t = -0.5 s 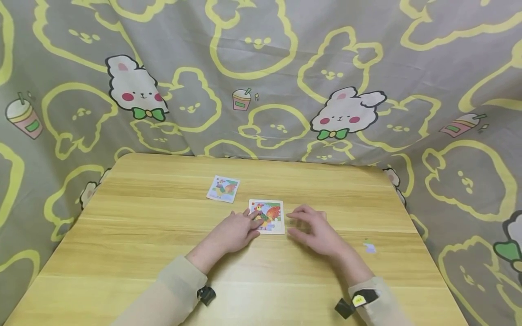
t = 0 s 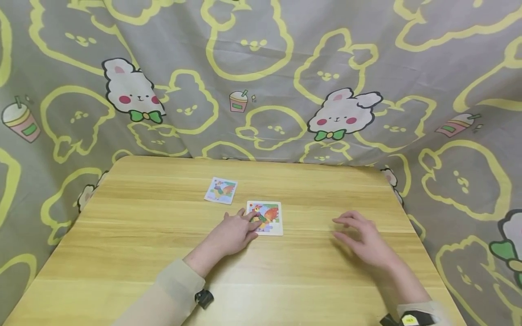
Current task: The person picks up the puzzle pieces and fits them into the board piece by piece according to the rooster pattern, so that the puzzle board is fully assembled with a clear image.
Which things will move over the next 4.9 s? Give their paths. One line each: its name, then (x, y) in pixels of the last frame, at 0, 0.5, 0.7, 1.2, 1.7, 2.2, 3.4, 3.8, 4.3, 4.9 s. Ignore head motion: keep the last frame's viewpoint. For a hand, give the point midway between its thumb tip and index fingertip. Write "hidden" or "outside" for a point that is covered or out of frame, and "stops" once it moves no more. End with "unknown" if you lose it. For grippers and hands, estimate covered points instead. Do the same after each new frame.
small lavender and green puzzle piece: (367, 247) (367, 247) (367, 247) (367, 247) (367, 246) (361, 241) (305, 227) (291, 227) (280, 227) (276, 226)
right hand: (336, 230) (368, 239) (372, 244) (374, 249) (370, 248) (365, 245) (308, 230) (292, 229) (281, 230) (276, 229)

